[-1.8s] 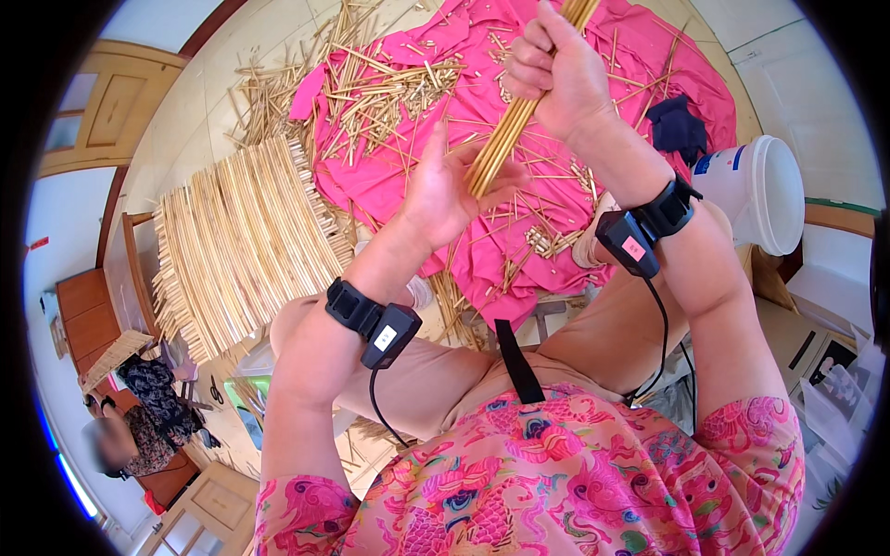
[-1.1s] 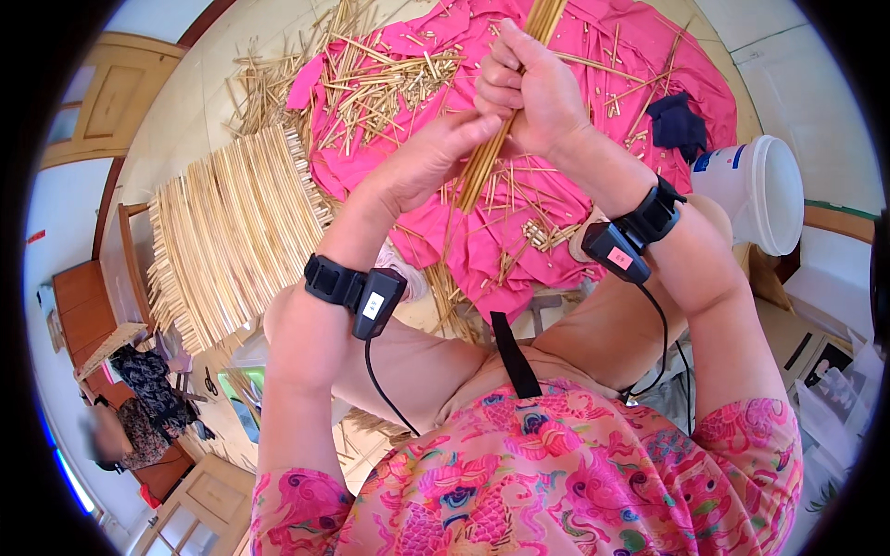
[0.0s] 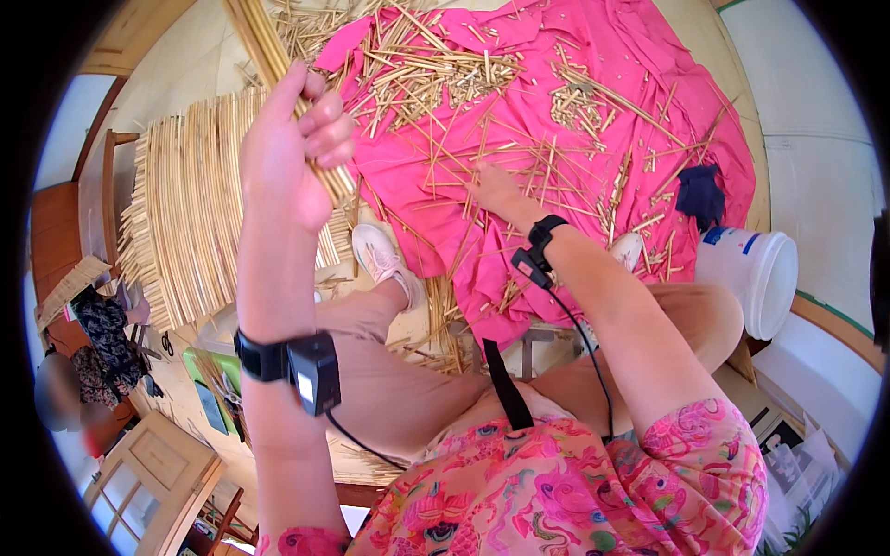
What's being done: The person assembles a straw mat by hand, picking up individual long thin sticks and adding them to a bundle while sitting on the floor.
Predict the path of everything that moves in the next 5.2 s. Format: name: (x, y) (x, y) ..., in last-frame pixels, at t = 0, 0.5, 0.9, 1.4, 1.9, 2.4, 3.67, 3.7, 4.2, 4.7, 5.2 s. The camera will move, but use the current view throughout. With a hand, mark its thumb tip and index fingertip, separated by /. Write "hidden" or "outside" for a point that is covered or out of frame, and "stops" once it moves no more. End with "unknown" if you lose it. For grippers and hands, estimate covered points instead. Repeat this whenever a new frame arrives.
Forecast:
bundle of long straw sticks: (282, 76) (255, 103) (247, 112) (248, 111) (274, 98) (350, 66) (531, 100) (537, 102) (559, 118) (558, 125) (620, 157)
long thin straw stick: hidden hidden hidden hidden (467, 136) (523, 201) (590, 108) (587, 109) (593, 124) (578, 124) hidden
left hand: (303, 70)/(312, 92) (267, 105)/(282, 130) (259, 105)/(275, 132) (264, 108)/(279, 128) (289, 74)/(304, 96) (372, 41)/(382, 65) (547, 124)/(552, 157) (553, 126)/(558, 160) (565, 142)/(582, 170) (564, 149)/(570, 171) (607, 169)/(597, 222)
right hand: (466, 184)/(478, 167) (434, 134)/(441, 130) (472, 195)/(484, 179) (432, 167)/(451, 151) (479, 174)/(481, 181) (548, 226)/(552, 228) (585, 157)/(578, 164) (584, 158)/(578, 166) (578, 160)/(574, 169) (561, 158)/(567, 162) (610, 108)/(586, 127)

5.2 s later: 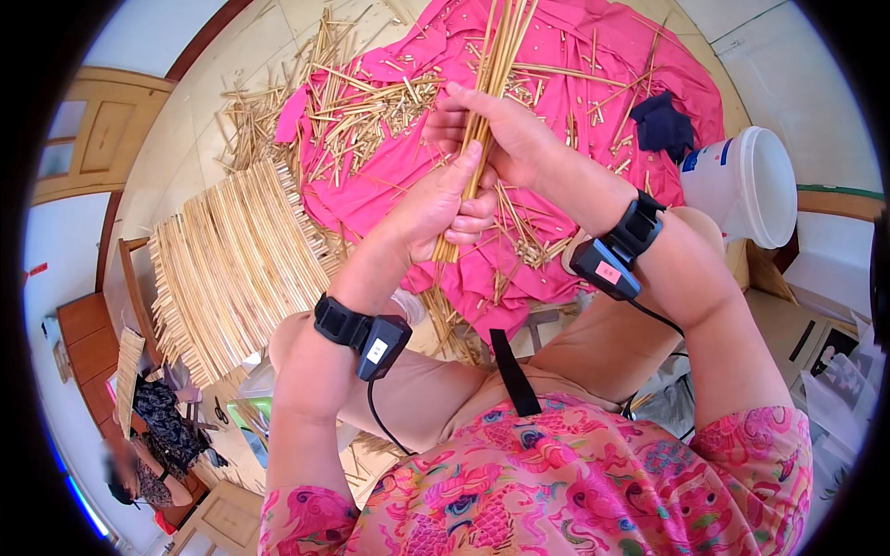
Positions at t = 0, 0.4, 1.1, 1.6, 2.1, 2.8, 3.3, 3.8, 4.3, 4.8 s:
bundle of long straw sticks: (483, 118) (501, 107) (497, 93) (461, 115) (236, 141) (201, 184) (257, 140) (385, 93) (405, 90) (408, 105)
long thin straw stick: hidden hidden hidden hidden hidden (405, 190) (433, 183) (412, 115) (431, 111) (419, 117)
left hand: (468, 134)/(485, 183) (441, 129)/(493, 166) (453, 112)/(485, 134) (465, 138)/(457, 171) (253, 122)/(262, 145) (205, 165)/(215, 177) (273, 123)/(282, 140) (394, 105)/(427, 132) (407, 106)/(444, 134) (416, 111)/(436, 138)
right hand: (456, 83)/(447, 108) (501, 34)/(514, 75) (493, 21)/(501, 66) (454, 36)/(462, 72) (454, 187)/(461, 189) (438, 215)/(438, 209) (439, 183)/(437, 180) (433, 171)/(429, 153) (447, 161)/(446, 146) (438, 174)/(445, 165)

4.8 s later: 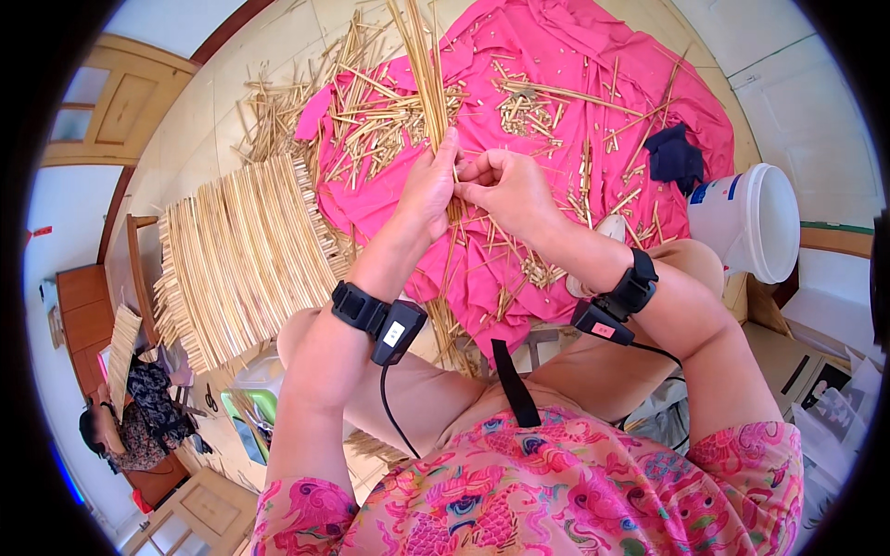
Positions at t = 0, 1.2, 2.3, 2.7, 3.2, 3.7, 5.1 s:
bundle of long straw sticks: (437, 118) (411, 113) (299, 123) (299, 125) (308, 126) (317, 143) (360, 129)
long thin straw stick: hidden hidden hidden hidden hidden (510, 195) (467, 179)
left hand: (445, 125)/(460, 153) (429, 107)/(449, 134) (314, 107)/(327, 120) (315, 106)/(328, 116) (317, 101)/(330, 114) (307, 106)/(319, 119) (377, 117)/(388, 136)
right hand: (460, 188)/(467, 180) (485, 115)/(452, 135) (501, 221)/(507, 218) (508, 240)/(513, 235) (495, 238)/(498, 230) (507, 235)/(508, 231) (474, 121)/(475, 124)

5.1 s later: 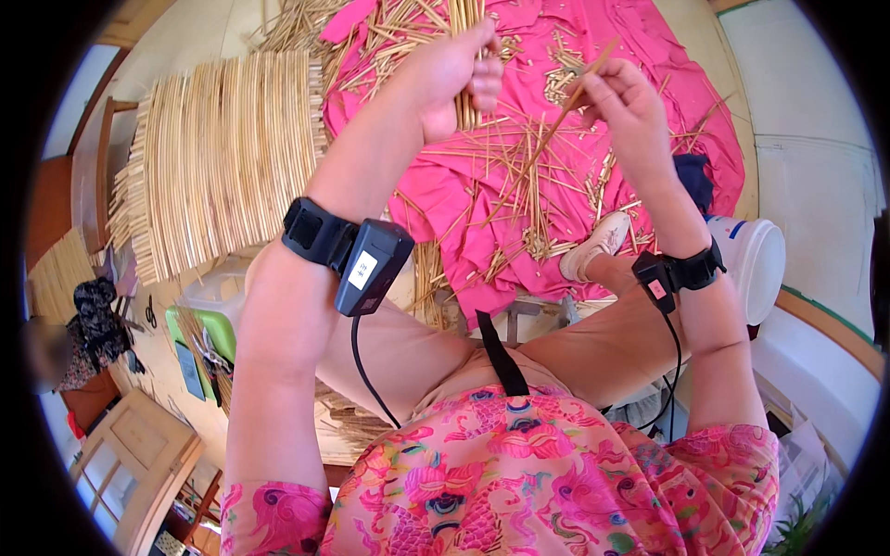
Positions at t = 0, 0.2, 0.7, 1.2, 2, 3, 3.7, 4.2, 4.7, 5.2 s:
bundle of long straw sticks: (469, 28) (523, 64) (559, 98) (562, 99) (518, 81) (502, 71) (530, 76) (611, 110) (629, 88) (605, 109)
long thin straw stick: (553, 128) (579, 130) (594, 110) (588, 111) (553, 117) (531, 98) hidden hidden hidden hidden
left hand: (495, 25)/(499, 49) (543, 90)/(539, 114) (559, 131)/(565, 161) (564, 130)/(569, 158) (530, 104)/(547, 126) (515, 91)/(542, 102) (542, 86)/(553, 112) (590, 114)/(598, 177) (511, 76)/(563, 101) (601, 118)/(596, 136)
right hand: (588, 78)/(583, 80) (656, 57)/(645, 56) (662, 46)/(657, 49) (629, 47)/(625, 52) (594, 119)/(599, 100) (566, 138)/(565, 127) (572, 84)/(569, 74) (617, 47)/(623, 92) (640, 49)/(631, 89) (628, 39)/(623, 83)

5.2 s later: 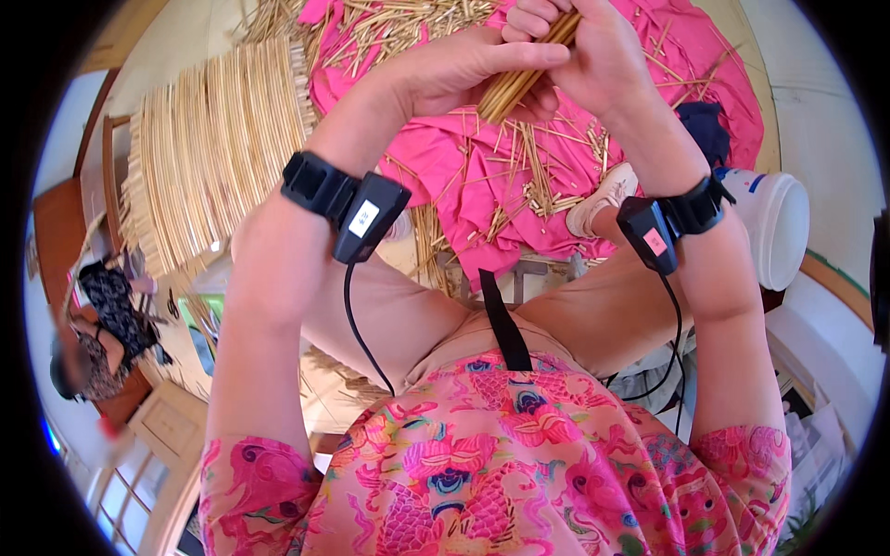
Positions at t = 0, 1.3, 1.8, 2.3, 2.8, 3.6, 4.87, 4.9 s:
bundle of long straw sticks: (556, 35) (309, 117) (293, 110) (277, 107) (266, 75) (336, 1) outside outside
left hand: (553, 46)/(558, 69) (294, 26)/(295, 61) (276, 19)/(281, 50) (255, 21)/(262, 49) (265, 18)/(266, 49) outside/(362, 5) outside outside
right hand: outside/(568, 2) (444, 272)/(445, 270) (415, 217)/(413, 211) (413, 211)/(407, 206) (457, 144)/(456, 124) (532, 162)/(536, 151) (538, 131)/(545, 121) (535, 131)/(542, 122)

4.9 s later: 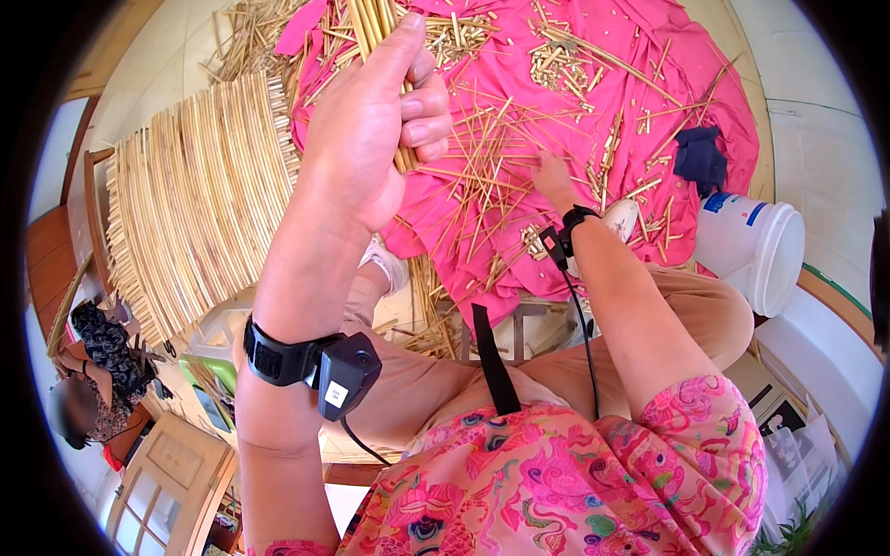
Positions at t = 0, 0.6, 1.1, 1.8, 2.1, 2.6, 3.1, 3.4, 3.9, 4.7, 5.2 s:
bundle of long straw sticks: (378, 42) (356, 33) (404, 6) (568, 76) (595, 122) (583, 112) (485, 53) (490, 53) (552, 82) (527, 88) (545, 100)
long thin straw stick: hidden (460, 175) (526, 152) (617, 130) (620, 130) (611, 123) (504, 58) (524, 116) (567, 111) (562, 95) (572, 95)
left hand: (421, 16)/(420, 66) (400, 4)/(398, 52) (439, 44)/(426, 89) (547, 150)/(545, 190) (553, 136)/(565, 217) (551, 133)/(540, 204) (489, 81)/(513, 133) (509, 88)/(523, 128) (552, 131)/(551, 173) (533, 139)/(556, 168) (553, 144)/(558, 184)
right hand: (532, 168)/(539, 157) (493, 190)/(497, 189) (619, 143)/(620, 140) (723, 49)/(693, 57) (707, 44)/(683, 57) (715, 37)/(691, 46) (633, 125)/(639, 112) (530, 201)/(532, 186) (569, 100)/(570, 116) (556, 101)/(561, 114) (559, 92)/(562, 104)

